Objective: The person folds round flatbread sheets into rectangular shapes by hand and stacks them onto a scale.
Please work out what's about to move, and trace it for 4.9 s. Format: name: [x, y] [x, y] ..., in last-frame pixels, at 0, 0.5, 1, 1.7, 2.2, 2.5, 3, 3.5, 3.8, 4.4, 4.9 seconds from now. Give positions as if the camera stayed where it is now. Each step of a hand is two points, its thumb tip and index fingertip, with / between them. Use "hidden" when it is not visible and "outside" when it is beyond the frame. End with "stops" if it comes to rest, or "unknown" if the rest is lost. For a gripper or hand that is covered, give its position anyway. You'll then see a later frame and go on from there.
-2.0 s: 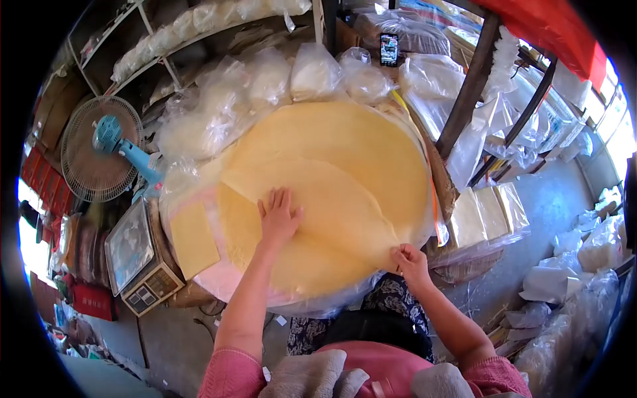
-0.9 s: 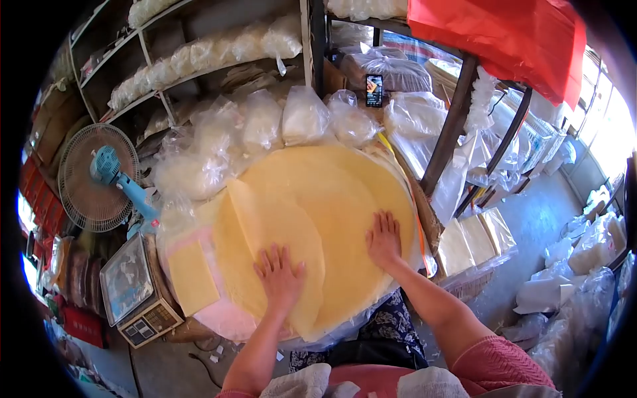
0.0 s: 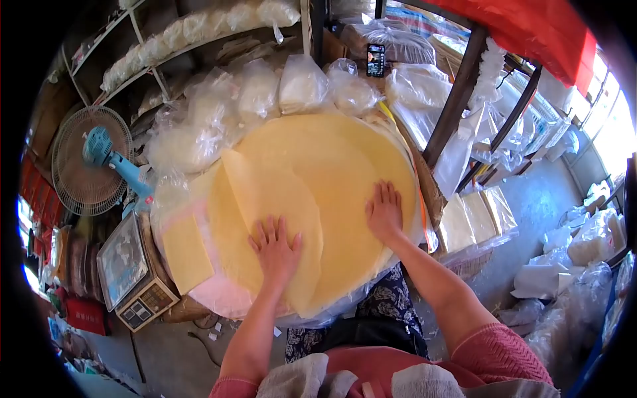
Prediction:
yellow flatbread sheet: [317, 204] [316, 204] [316, 205] [317, 204] [319, 205] [310, 210] [296, 216] stops
left hand: [297, 237]/[280, 219] [298, 238]/[279, 220] [298, 238]/[280, 220] [302, 240]/[287, 220] [305, 245]/[291, 222] [305, 244]/[290, 221] [293, 246]/[290, 231] [283, 245]/[284, 237] [287, 244]/[283, 236] [284, 246]/[282, 236] [284, 247]/[279, 232]
right hand: [368, 203]/[378, 185] [367, 204]/[378, 185] [376, 192]/[388, 179] [391, 194]/[396, 195] [380, 232]/[380, 223] [366, 233]/[366, 207] [321, 263]/[308, 239] [351, 280]/[340, 267] [352, 283]/[339, 273] [358, 290]/[353, 276] [326, 217]/[330, 193]

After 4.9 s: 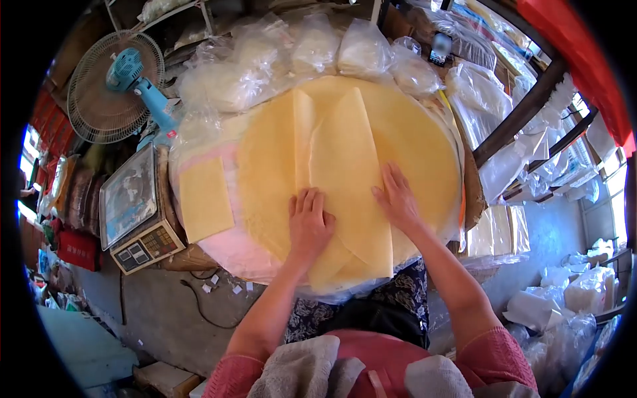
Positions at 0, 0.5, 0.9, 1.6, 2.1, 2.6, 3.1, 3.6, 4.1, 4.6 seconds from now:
yellow flatbread sheet: [343, 184] [341, 185] [345, 191] [356, 192] [360, 183] [356, 174] [352, 178] [351, 177] [353, 196] [351, 193]
left hand: [324, 212]/[322, 195] [323, 213]/[321, 195] [316, 226]/[320, 205] [310, 243]/[305, 232] [349, 243]/[343, 216] [345, 216]/[341, 192] [315, 131]/[311, 128] [312, 136]/[313, 134] [337, 143]/[342, 136] [346, 183]/[348, 160]
right hand: [376, 190]/[384, 166] [349, 191]/[358, 166] [375, 249]/[367, 228] [388, 230]/[393, 233] [382, 229]/[390, 206] [362, 233]/[363, 208] [391, 136]/[392, 134] [381, 137]/[383, 133] [383, 161]/[366, 148] [350, 189]/[350, 163]

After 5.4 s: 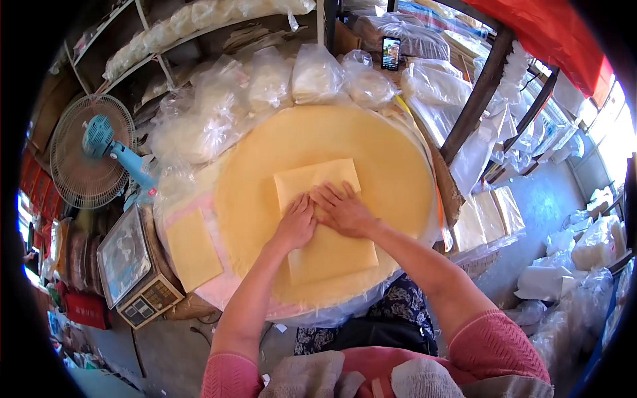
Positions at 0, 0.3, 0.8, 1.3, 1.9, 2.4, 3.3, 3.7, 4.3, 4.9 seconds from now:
yellow flatbread sheet: [324, 221] [325, 221] [325, 219] [326, 230] [321, 227] [324, 224] [313, 240] [150, 238] [126, 257] [126, 257]
left hand: [315, 219]/[309, 197] [316, 217]/[313, 198] [316, 275]/[322, 252] [292, 268]/[295, 259] [284, 230]/[273, 230] [309, 221]/[295, 197] [298, 241]/[286, 225] [142, 257]/[133, 248] [181, 273]/[166, 263] [181, 272]/[162, 265]
right hand: [321, 220]/[316, 194] [321, 217]/[317, 191] [322, 217]/[317, 195] [325, 234]/[317, 212] [350, 208]/[348, 213] [348, 206]/[358, 212] [358, 222]/[362, 200] [356, 224]/[353, 211] [356, 224]/[350, 207] [348, 285]/[346, 273]

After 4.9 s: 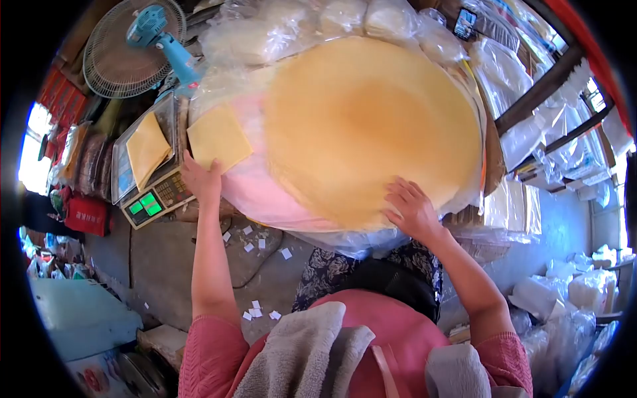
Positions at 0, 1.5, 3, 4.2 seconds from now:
yellow flatbread sheet: [370, 131] [371, 132] [389, 124] [410, 90]
left hand: [208, 163]/[188, 153] [348, 214]/[343, 211] [353, 181]/[340, 154] [428, 198]/[428, 170]
right hand: [387, 212]/[389, 199] [375, 178]/[380, 170] [416, 152]/[415, 153] [458, 40]/[458, 49]

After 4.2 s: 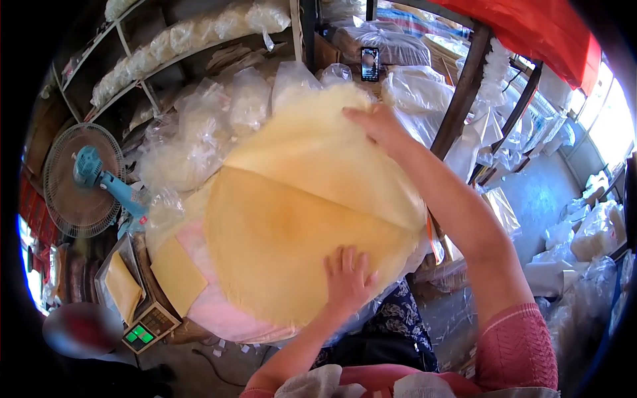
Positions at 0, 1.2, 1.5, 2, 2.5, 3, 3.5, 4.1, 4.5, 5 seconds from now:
yellow flatbread sheet: [333, 164] [312, 227] [305, 244] [311, 220] [318, 229] [313, 230] [309, 235] [294, 236] stops
left hand: [374, 276]/[365, 250] [246, 273]/[243, 268] [210, 281]/[204, 269] [282, 250]/[265, 228] [303, 265]/[284, 243] [304, 268]/[285, 245] [308, 273]/[291, 248] [291, 274]/[288, 259] [293, 275]/[288, 260] [292, 285]/[292, 266]
right hand: [344, 113]/[350, 119] [394, 277]/[384, 266] [391, 299]/[383, 296] [394, 267]/[394, 271] [344, 288]/[346, 286] [371, 215]/[377, 214] [362, 241]/[360, 214] [311, 243]/[310, 215] [310, 227]/[313, 204] [331, 285]/[319, 266]

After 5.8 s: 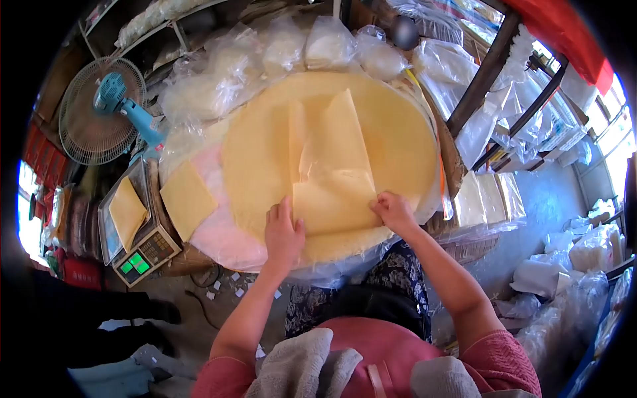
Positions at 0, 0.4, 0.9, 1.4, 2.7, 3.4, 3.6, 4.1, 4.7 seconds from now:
yellow flatbread sheet: [331, 171] [332, 160] [332, 161] [331, 162] [332, 172] [328, 187] [326, 169] stops
left hand: [300, 221]/[289, 198] [332, 221]/[322, 195] [304, 166]/[304, 153] [295, 123]/[294, 124] [334, 220]/[329, 187] [289, 207]/[291, 199] [291, 177]/[283, 181] [308, 167]/[294, 146] [327, 172]/[310, 150]
right hand: [370, 203]/[379, 206] [347, 202]/[348, 176] [368, 143]/[367, 138] [349, 114]/[353, 116] [326, 170]/[324, 149] [344, 191]/[332, 183] [380, 147]/[351, 156] [354, 165]/[357, 165] [361, 189]/[370, 162]

